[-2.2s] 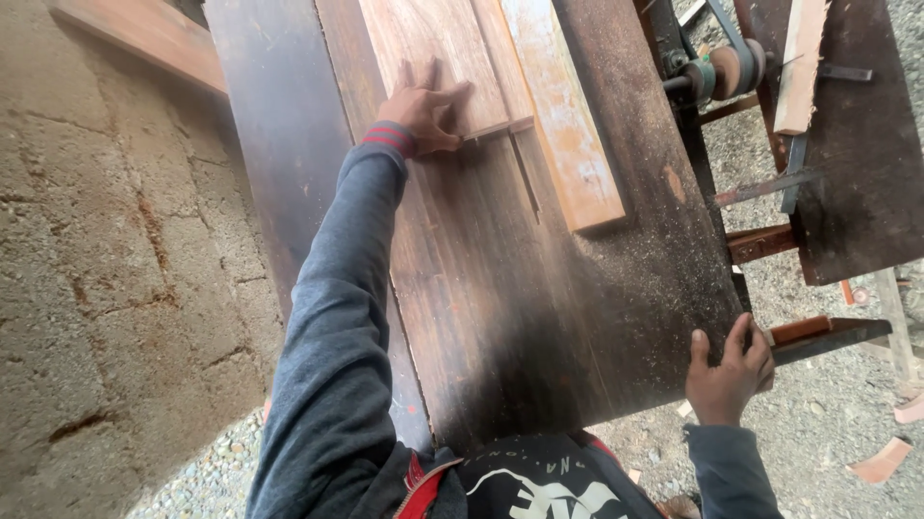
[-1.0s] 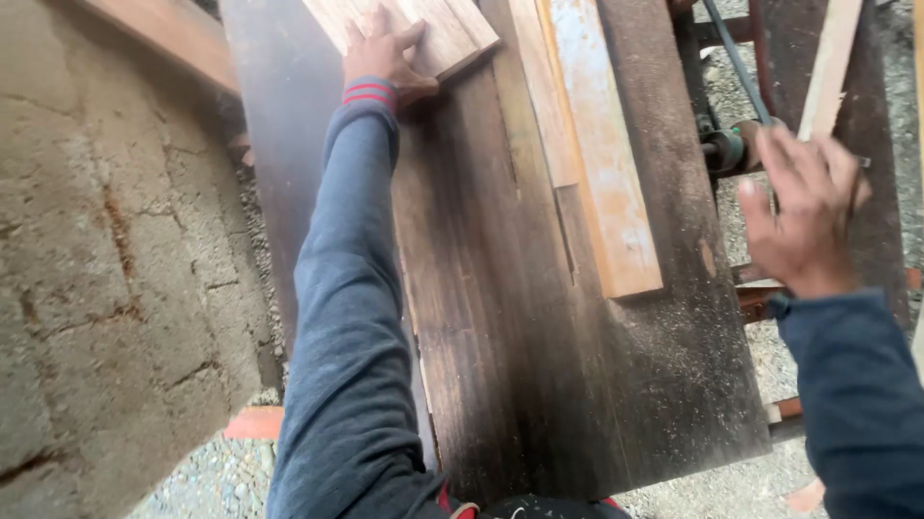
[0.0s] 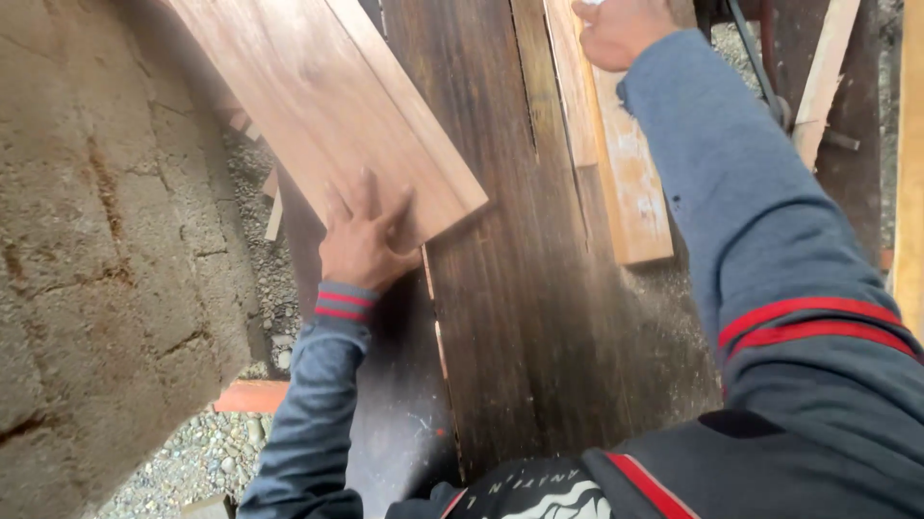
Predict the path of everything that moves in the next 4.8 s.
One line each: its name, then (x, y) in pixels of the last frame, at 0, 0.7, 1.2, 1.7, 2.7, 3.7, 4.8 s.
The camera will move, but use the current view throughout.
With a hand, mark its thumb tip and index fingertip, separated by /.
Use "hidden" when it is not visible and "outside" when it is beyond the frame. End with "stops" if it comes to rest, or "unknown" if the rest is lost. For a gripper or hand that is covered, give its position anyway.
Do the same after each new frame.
wide wooden panel: (325, 94) (326, 79) (329, 96) (367, 340) (418, 497) (492, 299) (499, 269)
long thin wood strip: (572, 79) (572, 79) (563, 93) (548, 117) hidden hidden hidden
left hand: (430, 256)/(410, 186) (421, 241)/(411, 178) (422, 268)/(413, 205) outside/(382, 481) outside (329, 313)/(296, 315) (340, 283)/(312, 283)

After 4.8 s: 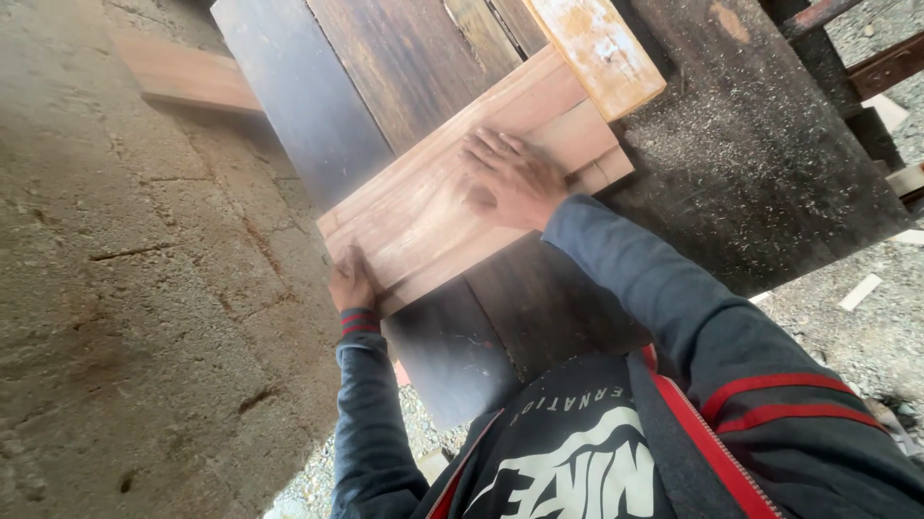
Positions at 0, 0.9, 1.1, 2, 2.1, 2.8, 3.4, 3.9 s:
wide wooden panel: (469, 183) (444, 141) (440, 139) (425, 107) (421, 103) (405, 83) (384, 49) (337, 18)
left hand: (353, 244)/(348, 253) (332, 211)/(329, 221) (330, 207)/(327, 216) (316, 178)/(315, 190) (315, 171)/(315, 188) (299, 149)/(302, 164) (281, 119)/(287, 138) (258, 98)/(276, 127)
right hand: (475, 203)/(460, 153) (447, 156)/(432, 108) (446, 154)/(431, 105) (426, 125)/(413, 73) (424, 121)/(411, 69) (402, 93)/(393, 40) (368, 52)/outside outside

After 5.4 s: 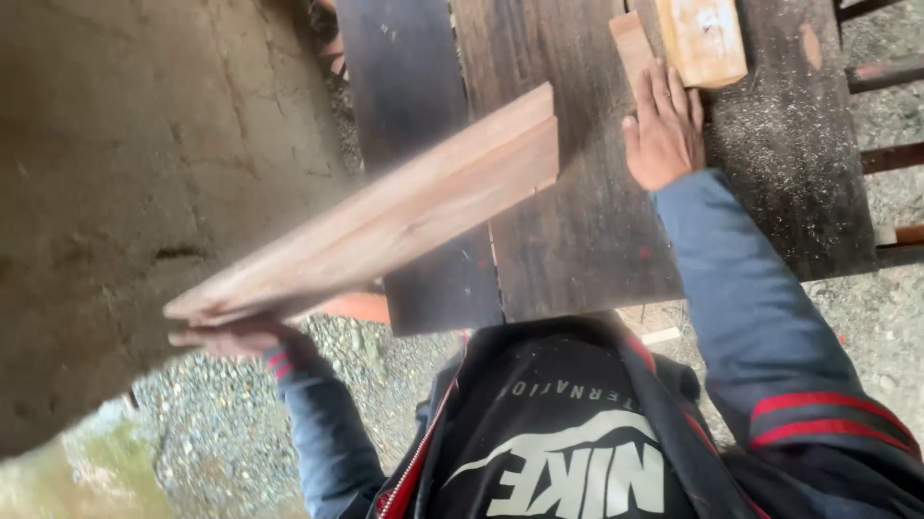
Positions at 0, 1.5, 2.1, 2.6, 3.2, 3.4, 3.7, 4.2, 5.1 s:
wide wooden panel: (383, 223) (521, 105) (522, 55) (516, 29) (513, 18) (511, 7) outside outside outside
left hand: (192, 312)/(180, 316) (377, 139)/(361, 142) (377, 90)/(359, 93) (372, 62)/(352, 66) (365, 53)/(348, 61) (361, 48)/(345, 59) (357, 21)/(346, 39) outside/(336, 6) (293, 82)/(295, 98)
right hand: (625, 119)/(643, 71) (560, 126)/(582, 66) (556, 76)/(577, 11) (550, 47)/outside (523, 28)/outside (520, 19)/outside outside outside outside

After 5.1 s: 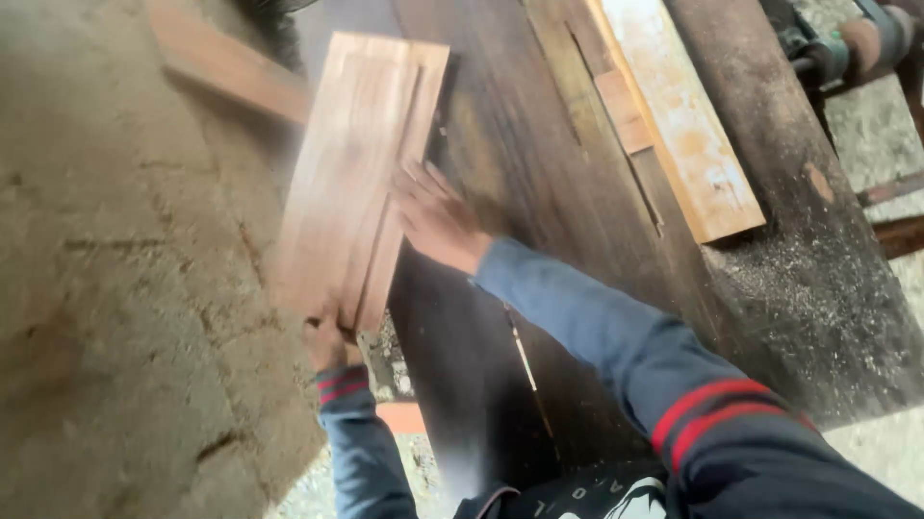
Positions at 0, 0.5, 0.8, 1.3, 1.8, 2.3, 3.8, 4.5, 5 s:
wide wooden panel: (358, 180) (454, 364) (491, 363) (548, 442) (552, 431) (555, 433) (537, 314) (546, 273) (540, 253)
left hand: (325, 289)/(327, 297) (541, 489)/(522, 456) (641, 515)/(644, 495) (442, 375)/(400, 371) (444, 380)/(404, 379) (443, 382)/(409, 384) (420, 346)/(387, 337) (422, 313)/(387, 305) (417, 297)/(382, 290)
right hand: (398, 208)/(387, 185) (430, 453)/(450, 371) (508, 456)/(504, 388) (659, 435)/(654, 409) (702, 203)/(675, 185) (752, 203)/(766, 232) (568, 362)/(574, 297) (572, 323)/(590, 249) (564, 304)/(582, 228)

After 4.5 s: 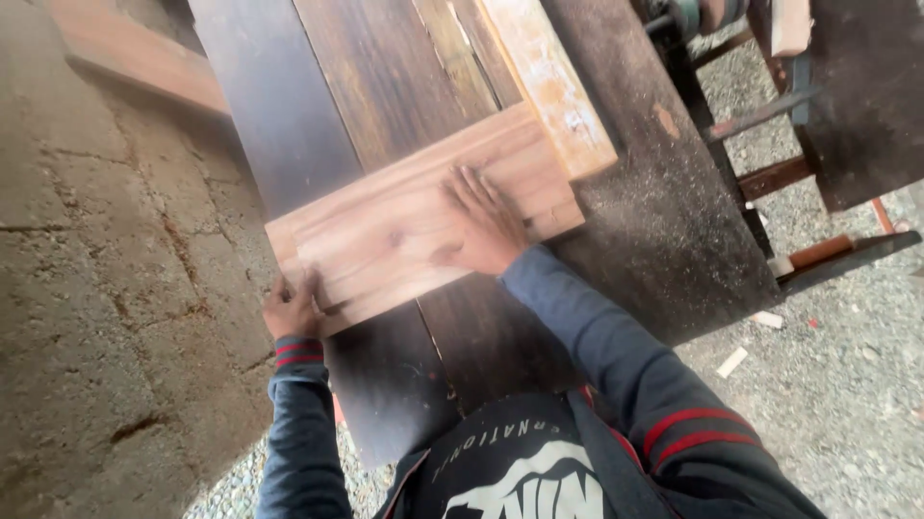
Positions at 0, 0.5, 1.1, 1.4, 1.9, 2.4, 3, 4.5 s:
wide wooden panel: (422, 221) (416, 202) (411, 174) (409, 168) (404, 150) (395, 134) (387, 111) (315, 337)
left hand: (313, 270)/(283, 267) (307, 255)/(276, 253) (293, 233)/(266, 230) (293, 220)/(268, 216) (284, 201)/(267, 199) (276, 183)/(258, 183) (267, 160)/(249, 161) (165, 456)/(194, 445)
right hand: (435, 259)/(440, 186) (428, 242)/(433, 168) (417, 216)/(423, 142) (415, 208)/(422, 134) (408, 188)/(414, 114) (398, 168)/(406, 94) (387, 142)/(393, 69) (456, 264)/(461, 261)

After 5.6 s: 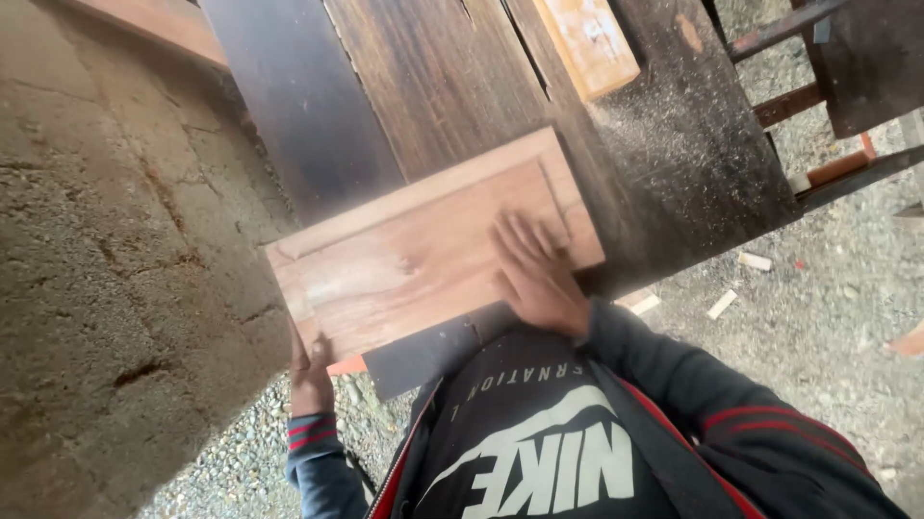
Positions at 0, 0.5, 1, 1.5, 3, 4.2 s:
wide wooden panel: (436, 248) (450, 182) (456, 162) (450, 141) (418, 64) (385, 1)
left hand: (310, 344)/(284, 322) (338, 246)/(309, 241) (343, 241)/(315, 234) (325, 217)/(304, 211) (293, 134)/(269, 133) (259, 73)/(242, 75)
right hand: (492, 285)/(491, 235) (502, 191)/(501, 145) (472, 175)/(480, 126) (462, 153)/(469, 104) (427, 73)/(434, 22) (389, 3)/outside

